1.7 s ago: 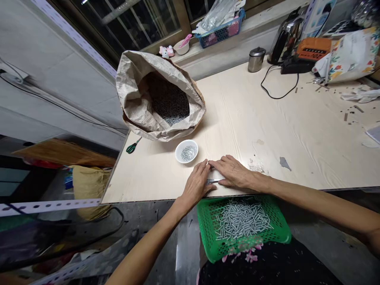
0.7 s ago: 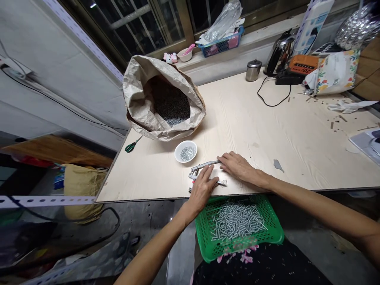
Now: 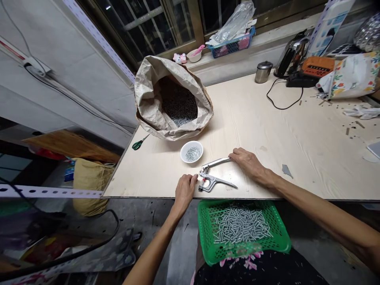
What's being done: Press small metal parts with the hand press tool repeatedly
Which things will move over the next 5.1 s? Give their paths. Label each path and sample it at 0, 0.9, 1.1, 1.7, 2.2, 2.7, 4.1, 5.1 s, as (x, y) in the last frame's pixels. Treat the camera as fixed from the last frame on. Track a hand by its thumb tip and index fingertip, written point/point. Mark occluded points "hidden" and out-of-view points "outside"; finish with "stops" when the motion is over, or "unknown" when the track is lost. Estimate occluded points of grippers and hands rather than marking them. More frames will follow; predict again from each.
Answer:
silver hand press pliers: (209, 177) (208, 174) (209, 174) (211, 172) (210, 173) (210, 176) (225, 177) (211, 178)
left hand: (195, 174)/(196, 182) (200, 170)/(201, 172) (193, 155)/(189, 158) (193, 155)/(192, 155) (204, 176)/(202, 179) (209, 186)/(200, 189) (226, 183)/(226, 172) (207, 183)/(202, 188)
right hand: (236, 157)/(233, 162) (236, 157)/(231, 161) (235, 157)/(231, 161) (235, 155)/(231, 159) (223, 181)/(225, 182) (226, 178)/(226, 181) (231, 182)/(231, 175) (231, 157)/(229, 160)

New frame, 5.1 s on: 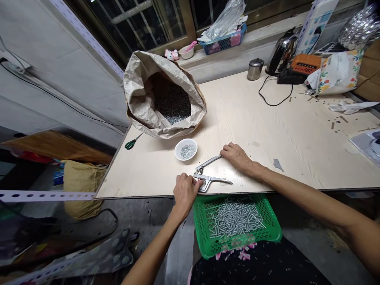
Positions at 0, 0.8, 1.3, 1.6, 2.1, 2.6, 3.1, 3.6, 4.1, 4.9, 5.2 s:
silver hand press pliers: (206, 175) (203, 176) (203, 176) (205, 174) (204, 175) (204, 177) (204, 177) (204, 176) (219, 173) (202, 176) (201, 176)
left hand: (202, 180)/(197, 186) (187, 155)/(187, 158) (184, 152)/(186, 153) (194, 172)/(194, 175) (200, 183)/(196, 187) (202, 188)/(193, 189) (201, 188)/(194, 190) (200, 184)/(195, 188) (219, 178)/(220, 168) (198, 181)/(194, 185) (194, 183)/(191, 188)
right hand: (225, 154)/(223, 157) (224, 155)/(222, 157) (224, 153)/(222, 156) (215, 173)/(217, 170) (218, 180)/(217, 181) (216, 180)/(217, 182) (220, 186)/(213, 160) (218, 180)/(209, 163) (224, 178)/(223, 168) (223, 156)/(220, 161) (222, 154)/(219, 159)

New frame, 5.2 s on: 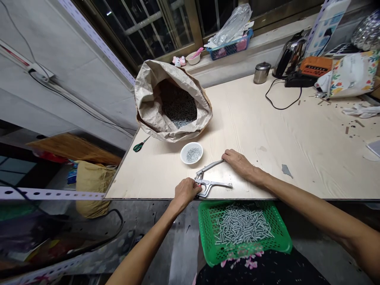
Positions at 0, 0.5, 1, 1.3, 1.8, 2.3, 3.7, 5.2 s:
left hand: (199, 187)/(196, 192) (193, 162)/(193, 164) (192, 153)/(192, 155) (192, 151)/(194, 152) (197, 181)/(195, 184) (201, 183)/(199, 185) (203, 191)/(199, 193) (226, 191)/(228, 189)
right hand: (228, 158)/(225, 163) (228, 159)/(225, 163) (228, 158)/(225, 163) (228, 158)/(225, 163) (217, 183)/(218, 185) (223, 181)/(220, 186) (222, 187)/(215, 166) (224, 158)/(222, 161)

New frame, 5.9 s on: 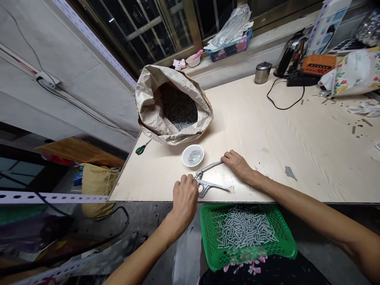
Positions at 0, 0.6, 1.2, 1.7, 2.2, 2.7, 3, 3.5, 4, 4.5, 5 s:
silver hand press pliers: (205, 180) (204, 181) (204, 181) (204, 181) (204, 182) (205, 183) (205, 183) (219, 178) (207, 179) stops
left hand: (193, 187)/(196, 190) (188, 158)/(188, 162) (191, 171)/(193, 171) (199, 188)/(197, 190) (201, 191)/(198, 194) (202, 193)/(199, 195) (200, 192)/(198, 196) (220, 185)/(219, 173) (200, 171)/(199, 171) (197, 189)/(193, 194) (193, 162)/(194, 163)
right hand: (227, 160)/(223, 163) (226, 160)/(223, 164) (215, 186)/(218, 184) (219, 184)/(218, 190) (220, 184)/(219, 188) (220, 191)/(211, 165) (220, 187)/(211, 169) (225, 184)/(225, 176) (224, 184)/(219, 171) (219, 179)/(221, 181) (219, 178)/(220, 182)

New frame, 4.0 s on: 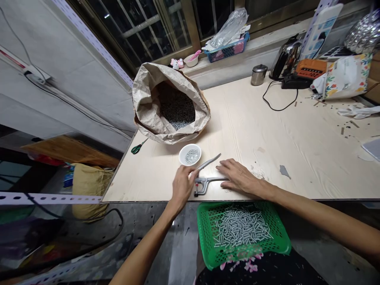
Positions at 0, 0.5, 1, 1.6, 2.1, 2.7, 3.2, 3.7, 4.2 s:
left hand: (198, 170)/(196, 171) (195, 188)/(190, 193) (190, 161)/(191, 163) (194, 155)/(196, 156) (193, 157)/(193, 160) (193, 156)/(193, 156) (189, 156)/(192, 153) (195, 187)/(193, 189) (196, 189)/(193, 191)
right hand: (222, 183)/(216, 170) (216, 178)/(218, 180) (216, 177)/(218, 181) (215, 177)/(216, 180) (215, 177)/(216, 179) (215, 177)/(216, 179) (215, 177)/(216, 179) (216, 178)/(218, 183) (216, 179)/(218, 184)

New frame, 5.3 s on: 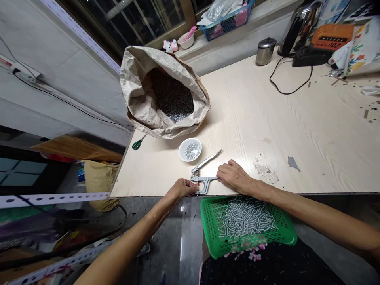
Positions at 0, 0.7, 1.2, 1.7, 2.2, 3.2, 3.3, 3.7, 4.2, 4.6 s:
silver hand press pliers: (204, 177) (203, 177) (209, 173) (216, 170) (204, 177) (210, 164) stops
left hand: (202, 188)/(196, 192) (202, 188)/(196, 191) (210, 181)/(207, 171) (218, 174)/(215, 172) (188, 177)/(190, 182) (204, 181)/(205, 182) (191, 162)/(193, 164) (188, 153)/(191, 155) (190, 152)/(191, 154) (191, 151)/(191, 154)
right hand: (218, 177)/(220, 178) (218, 181)/(210, 161) (216, 180)/(208, 164) (220, 171)/(222, 172) (219, 181)/(219, 176) (227, 164)/(228, 167) stops

